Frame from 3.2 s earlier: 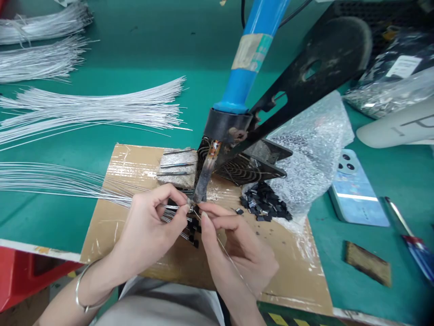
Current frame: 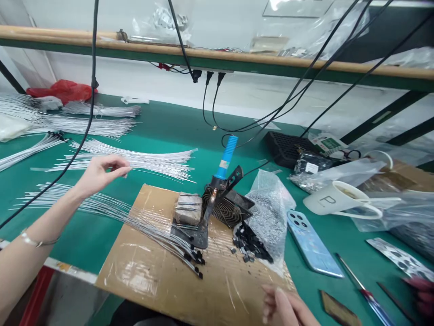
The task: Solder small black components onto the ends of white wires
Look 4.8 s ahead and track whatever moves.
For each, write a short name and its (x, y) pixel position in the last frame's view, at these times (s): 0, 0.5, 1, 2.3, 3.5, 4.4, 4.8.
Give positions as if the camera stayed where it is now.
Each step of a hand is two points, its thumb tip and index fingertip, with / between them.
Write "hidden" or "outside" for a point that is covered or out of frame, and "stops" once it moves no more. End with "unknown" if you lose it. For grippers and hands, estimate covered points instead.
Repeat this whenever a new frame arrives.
thin silver solder wire: hidden hidden outside (219, 300) (231, 289) (243, 268) (228, 280)
pair of white wires: (115, 169) (142, 232) (143, 235) (134, 229) (141, 227) (141, 222) (141, 223)
left hand: (133, 168)/(128, 174) (138, 225)/(134, 235) (142, 228)/(137, 238) (160, 251)/(170, 244) (196, 260)/(194, 275) (194, 251)/(194, 262) (196, 251)/(197, 261)

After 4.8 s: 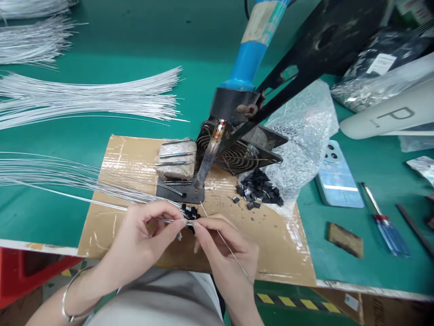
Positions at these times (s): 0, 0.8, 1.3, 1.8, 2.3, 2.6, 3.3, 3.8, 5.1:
pair of white wires: (95, 202) (93, 205) (93, 205) (92, 201) (91, 205) (91, 206) (90, 214) (90, 212) (90, 209)
left hand: (183, 218)/(186, 230) (185, 218)/(184, 228) (183, 219)/(182, 231) (184, 223)/(184, 238) (183, 220)/(184, 232) stops

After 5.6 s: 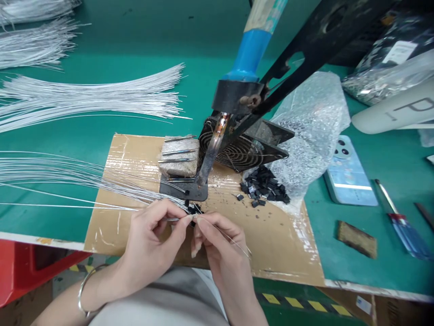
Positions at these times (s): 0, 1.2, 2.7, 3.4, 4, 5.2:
thin silver solder wire: (229, 237) (291, 244) (238, 233) (237, 233) (252, 248) (235, 234)
pair of white wires: (95, 206) (100, 185) (102, 192) (103, 192) (101, 187) (100, 182)
small black component: hidden hidden (194, 210) (194, 209) (195, 203) (196, 191)
left hand: (184, 215)/(186, 230) (173, 210)/(176, 223) (188, 210)/(191, 220) (188, 211)/(189, 220) (190, 201)/(191, 209) (190, 191)/(190, 198)
right hand: (199, 219)/(194, 225) (253, 200)/(253, 198) (200, 210)/(198, 211) (199, 210)/(197, 210) (236, 208)/(232, 191) (214, 203)/(217, 220)

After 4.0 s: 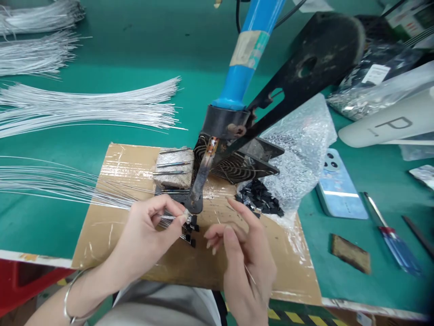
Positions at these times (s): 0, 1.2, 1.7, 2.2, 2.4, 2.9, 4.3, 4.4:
thin silver solder wire: (245, 267) (229, 253) stops
small black component: (189, 217) (190, 206) stops
left hand: (184, 215)/(185, 224) (183, 205)/(184, 213) (184, 202)/(184, 209) stops
right hand: (230, 224)/(225, 205) (208, 219)/(211, 237) (209, 215)/(212, 234) (209, 217)/(214, 234) (208, 219)/(213, 236) stops

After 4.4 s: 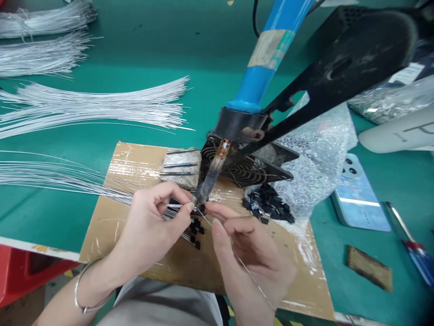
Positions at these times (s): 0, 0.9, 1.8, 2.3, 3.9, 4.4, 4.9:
right hand: (214, 221)/(217, 239) (212, 221)/(216, 236) (211, 219)/(215, 235) (209, 222)/(213, 235) (207, 222)/(210, 231) stops

